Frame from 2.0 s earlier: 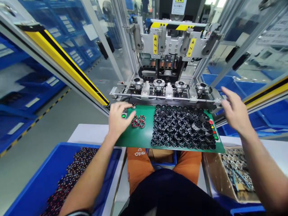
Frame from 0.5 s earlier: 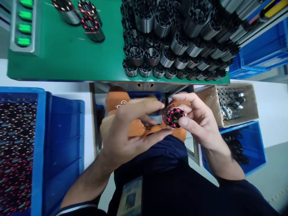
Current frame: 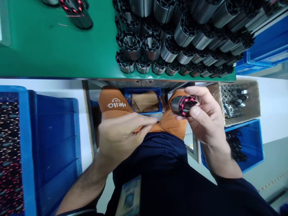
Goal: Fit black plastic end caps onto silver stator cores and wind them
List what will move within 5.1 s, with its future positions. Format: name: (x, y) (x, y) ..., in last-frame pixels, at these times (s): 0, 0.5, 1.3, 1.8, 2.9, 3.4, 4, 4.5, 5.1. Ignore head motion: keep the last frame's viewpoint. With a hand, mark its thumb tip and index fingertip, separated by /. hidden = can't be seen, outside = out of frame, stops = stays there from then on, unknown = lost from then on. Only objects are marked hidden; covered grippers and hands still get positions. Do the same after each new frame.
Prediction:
stator with red windings: (184, 106) (168, 109) (166, 114) (157, 124) (163, 121) (163, 130) (165, 130) (164, 127) (165, 126)
left hand: (153, 121)/(157, 124) (156, 111)/(156, 113) (164, 130)/(150, 105) (165, 125)/(163, 113) (171, 118)/(169, 111) (167, 116)/(168, 127) (166, 134)/(171, 124) (167, 132)/(172, 125) (167, 131)/(171, 122)
right hand: (184, 114)/(185, 92) (165, 118)/(170, 96) (163, 126)/(168, 99) (176, 107)/(177, 106) (165, 119)/(169, 113) (171, 129)/(171, 127) (186, 130)/(179, 124) (178, 144)/(195, 136) (183, 132)/(195, 128)

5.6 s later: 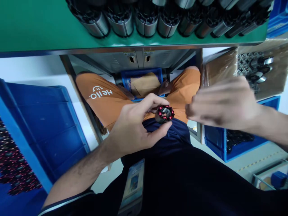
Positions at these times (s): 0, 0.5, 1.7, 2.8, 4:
stator with red windings: (164, 114) (161, 113) outside stops
stator with red windings: outside outside outside (169, 87) (165, 97)
right hand: (182, 122)/(201, 119) (183, 122)/(204, 117) (175, 129)/(168, 124) (166, 83)/(161, 59) (157, 110)/(157, 74)

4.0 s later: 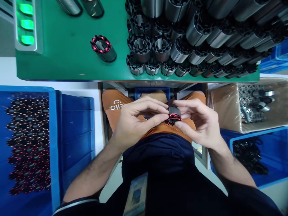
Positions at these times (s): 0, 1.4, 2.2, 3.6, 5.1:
stator with red windings: (173, 116) hidden (158, 118) (165, 129) (171, 129)
right hand: (169, 129)/(172, 103) (168, 122)/(173, 119) (167, 121)/(169, 120) (187, 144)/(198, 136) (183, 128)/(199, 137)

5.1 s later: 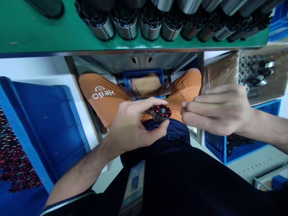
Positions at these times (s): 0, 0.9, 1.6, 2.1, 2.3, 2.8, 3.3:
stator with red windings: (162, 113) outside outside stops
left hand: (163, 119)/(169, 106) (3, 32)/outside unknown
right hand: (175, 110)/(194, 118) (186, 107)/(186, 103) (167, 130)/(172, 128) unknown

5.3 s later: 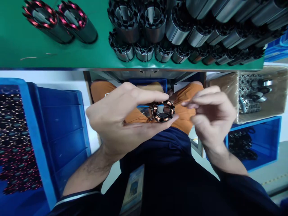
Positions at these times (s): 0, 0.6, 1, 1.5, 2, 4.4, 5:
stator with copper windings: (162, 111) (158, 111) (163, 117) (166, 119) (175, 119) outside (2, 15)
left hand: (179, 120)/(170, 98) (210, 99)/(184, 88) (171, 115)/(174, 106) (169, 121)/(173, 113) (175, 130)/(182, 131) outside outside
right hand: (188, 112)/(189, 101) (166, 115)/(167, 95) (169, 112)/(170, 109) (172, 118)/(175, 119) (182, 139)/(181, 136) (185, 136)/(188, 138) (175, 146)/(172, 146)

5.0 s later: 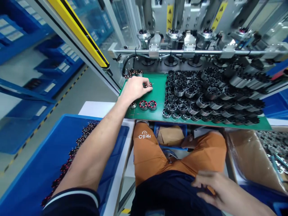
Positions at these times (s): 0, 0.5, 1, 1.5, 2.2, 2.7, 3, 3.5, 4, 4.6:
stator with copper windings: (148, 86) (198, 152) (204, 143) (198, 142) (201, 149) (191, 155) (188, 152) (189, 150) (188, 152) (191, 149)
left hand: (151, 88)/(148, 88) (197, 158)/(202, 141) (181, 151)/(185, 155) (189, 144)/(189, 147) (184, 147)/(176, 139) (194, 160)/(200, 147) (196, 161)/(191, 146) (203, 157)/(196, 143) (199, 155)/(192, 146) (181, 137)/(189, 151)
right hand: (198, 193)/(194, 193) (199, 159)/(186, 139) (204, 144)/(195, 132) (193, 152)/(199, 132) (196, 156)/(199, 133) (192, 159)/(194, 153) (210, 146)/(212, 141) (196, 153)/(199, 151) (190, 151)/(192, 146) (195, 157)/(196, 158)

